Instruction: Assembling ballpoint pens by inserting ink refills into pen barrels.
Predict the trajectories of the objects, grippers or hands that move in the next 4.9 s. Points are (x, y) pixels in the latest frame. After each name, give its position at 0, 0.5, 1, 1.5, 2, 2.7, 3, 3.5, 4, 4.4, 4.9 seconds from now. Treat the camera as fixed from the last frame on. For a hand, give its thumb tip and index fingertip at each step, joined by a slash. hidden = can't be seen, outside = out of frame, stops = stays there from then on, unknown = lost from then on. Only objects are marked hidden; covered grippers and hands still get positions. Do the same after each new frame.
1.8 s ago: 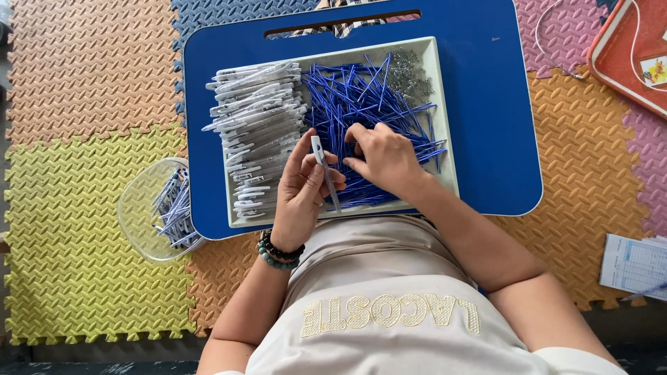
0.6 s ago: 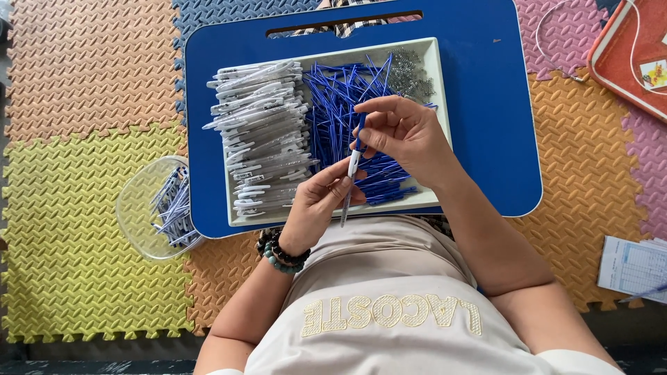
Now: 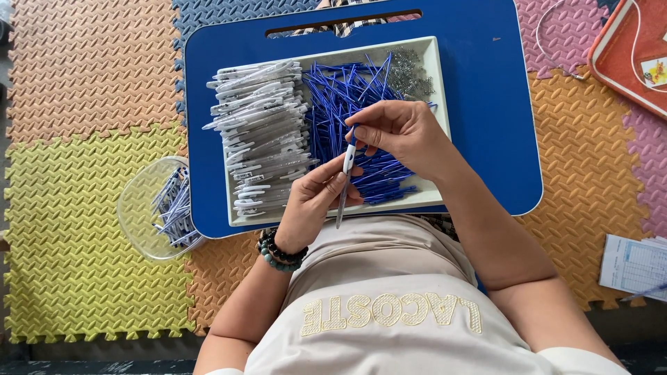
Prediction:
white and clear pen barrel: (345, 184) (341, 184) (342, 181) (344, 171) (340, 170) (342, 171) (342, 170) (347, 172) (346, 173) (344, 176) (344, 179)
left hand: (340, 175)/(348, 153) (337, 173)/(345, 151) (336, 169)/(347, 150) (338, 158)/(349, 140) (338, 156)/(346, 137) (338, 157)/(351, 137) (337, 155)/(349, 136) (343, 157)/(356, 136) (339, 160)/(352, 140) (340, 161)/(352, 142) (338, 163)/(354, 145)
right hand: (358, 130)/(354, 121) (355, 137)/(350, 135) (368, 120)/(363, 90) (362, 119)/(352, 115) (356, 124)/(349, 130) (364, 118)/(357, 124) (358, 122)/(358, 135) (368, 111)/(364, 122) (360, 120)/(359, 124) (356, 125)/(358, 130) (357, 128)/(355, 130)

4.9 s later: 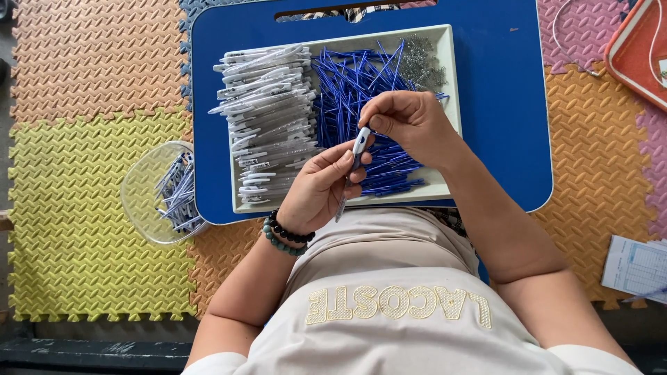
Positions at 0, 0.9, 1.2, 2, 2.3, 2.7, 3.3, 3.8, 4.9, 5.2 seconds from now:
white and clear pen barrel: (352, 171) (350, 167) (349, 168) (167, 139) hidden hidden hidden hidden hidden hidden
white and clear pen barrel: hidden hidden hidden hidden hidden hidden hidden (318, 144) (349, 138) (343, 146)
left hand: (347, 155)/(363, 137) (346, 152)/(360, 133) (344, 154)/(358, 134) (177, 154)/(165, 136) (141, 189)/(114, 178) (261, 154)/(261, 148) (267, 155)/(273, 141) (306, 149)/(300, 140) (338, 165)/(343, 143) (338, 166)/(341, 137)
right hand: (368, 119)/(365, 121) (387, 102)/(382, 98) (369, 116)/(369, 126) (424, 91)/(422, 85) (457, 95)/(458, 93) (431, 85)/(435, 83) (436, 90)/(435, 76) (384, 119)/(389, 95) (368, 93)/(370, 89) (376, 109)/(372, 100)

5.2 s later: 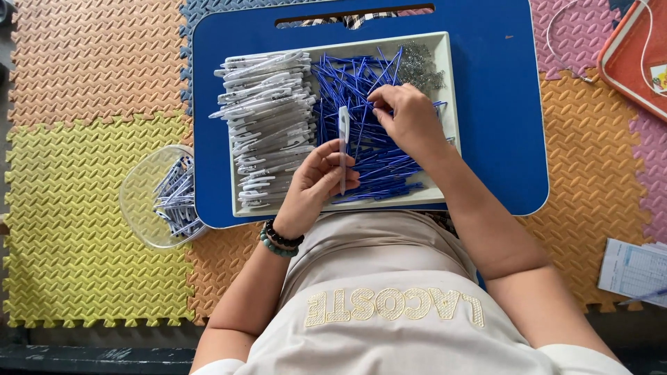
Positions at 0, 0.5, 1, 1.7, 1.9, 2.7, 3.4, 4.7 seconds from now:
white and clear pen barrel: (343, 149) (355, 159) (361, 163) (340, 153) (340, 156) (354, 162) (357, 163) (353, 158)
blue pen plunger: hidden hidden hidden hidden hidden hidden (384, 132) (365, 122)
left hand: (338, 169)/(341, 140) (346, 177)/(357, 156) (351, 180)/(362, 160) (335, 167)/(345, 142) (335, 169)/(344, 146) (345, 176)/(352, 151) (344, 177)/(356, 152) (342, 175)/(350, 149)
right hand: (375, 113)/(372, 104) (411, 70)/(440, 24) (416, 70)/(435, 36) (397, 146)/(399, 145) (401, 152)/(404, 149) (397, 150)/(397, 148) (395, 125)/(396, 122) (368, 115)/(366, 111)

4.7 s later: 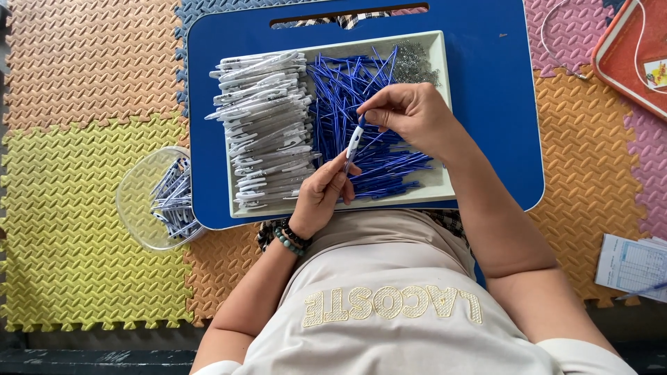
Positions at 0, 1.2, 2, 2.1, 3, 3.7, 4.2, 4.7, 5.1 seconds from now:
white and clear pen barrel: (350, 157) (354, 155) (332, 156) (325, 153) hidden hidden hidden hidden hidden
white and clear pen barrel: hidden hidden hidden hidden hidden hidden (252, 144) (355, 160) (359, 163)
left hand: (340, 174)/(347, 148) (345, 171)/(356, 143) (326, 154)/(344, 142) (320, 154)/(336, 141) (152, 179)/(135, 169) (241, 157)/(232, 147) (220, 141)/(214, 132) (356, 166)/(360, 149) (360, 170)/(363, 148)
right hand: (365, 114)/(363, 110) (366, 116)/(368, 108) (393, 105)/(386, 99) (402, 102)/(396, 96) (431, 109)/(432, 108) (442, 112)/(436, 106) (422, 114)/(419, 106) (369, 147)/(373, 140) (369, 154)/(370, 148)

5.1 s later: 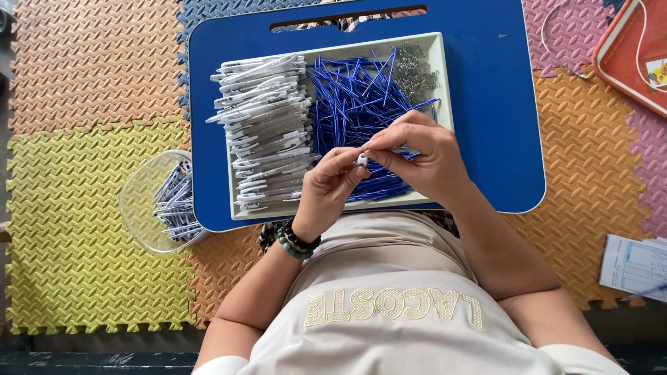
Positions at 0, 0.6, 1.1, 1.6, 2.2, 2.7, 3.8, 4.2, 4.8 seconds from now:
white and clear pen barrel: (361, 164) (347, 166) (359, 168) (363, 168) (352, 166) (349, 166) (361, 169) (357, 167) (355, 164)
blue ink refill: hidden hidden (412, 105) (393, 123) hidden hidden hidden hidden hidden
blue pen plunger: hidden hidden hidden hidden hidden hidden (376, 144) (365, 133) (367, 129)
left hand: (361, 170)/(364, 148) (349, 167)/(342, 134) (360, 179)/(361, 152) (362, 179)/(366, 154) (351, 173)/(353, 147) (345, 171)/(347, 146) (358, 177)/(362, 152) (355, 177)/(358, 151) (351, 174)/(356, 151)
right hand: (370, 154)/(371, 148) (397, 125)/(395, 119) (447, 77)/(455, 70) (413, 96)/(423, 84) (382, 129)/(382, 123) (379, 141)/(382, 138) (381, 135)/(381, 136) (366, 128)/(366, 116) (368, 117)/(368, 112)

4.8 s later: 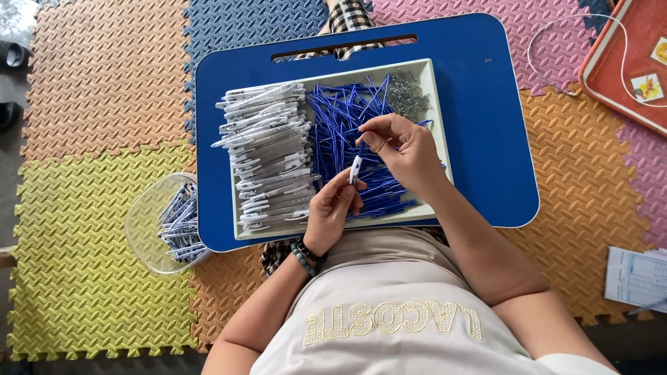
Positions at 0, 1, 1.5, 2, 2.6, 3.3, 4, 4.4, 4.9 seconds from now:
white and clear pen barrel: (352, 179) (355, 180) (354, 177) (354, 178) (352, 178) (352, 171) (332, 173) hidden hidden
left hand: (349, 190)/(353, 167) (348, 190)/(354, 168) (349, 187)/(354, 169) (350, 187)/(355, 170) (348, 185)/(354, 170) (349, 180)/(354, 157) (326, 161)/(338, 147) (232, 156)/(234, 144) (167, 198)/(139, 189)
right hand: (362, 136)/(363, 131) (370, 139)/(366, 136) (363, 147)/(366, 151) (364, 148)/(368, 155) (363, 148)/(359, 151) (364, 148)/(364, 149) (420, 122)/(416, 116) (444, 116)/(436, 113) (443, 119)/(437, 115)

